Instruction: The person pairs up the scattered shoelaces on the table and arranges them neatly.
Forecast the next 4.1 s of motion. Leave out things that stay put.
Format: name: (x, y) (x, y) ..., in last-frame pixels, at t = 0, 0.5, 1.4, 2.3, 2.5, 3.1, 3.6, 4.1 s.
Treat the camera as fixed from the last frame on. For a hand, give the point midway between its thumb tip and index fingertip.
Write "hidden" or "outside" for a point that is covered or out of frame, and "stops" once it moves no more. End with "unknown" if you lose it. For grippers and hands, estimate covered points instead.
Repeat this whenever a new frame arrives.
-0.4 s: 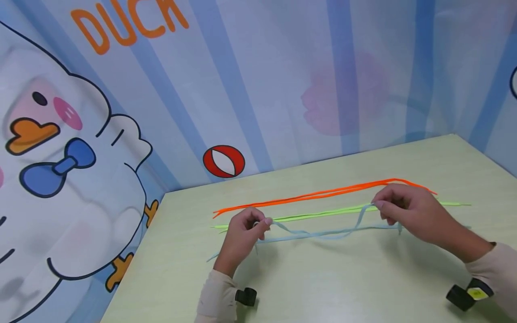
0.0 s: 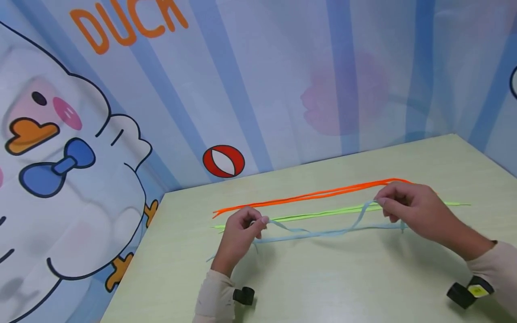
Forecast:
light blue shoelace: (327, 235) (326, 230) (326, 219) (325, 212) (326, 212) (325, 217) (324, 219) (326, 223)
left hand: (265, 215) (261, 215) (253, 217) (252, 219) (250, 220) (241, 223) (238, 223) (235, 225)
right hand: (368, 201) (374, 196) (379, 194) (392, 193) (395, 193) (396, 200) (400, 201) (406, 203)

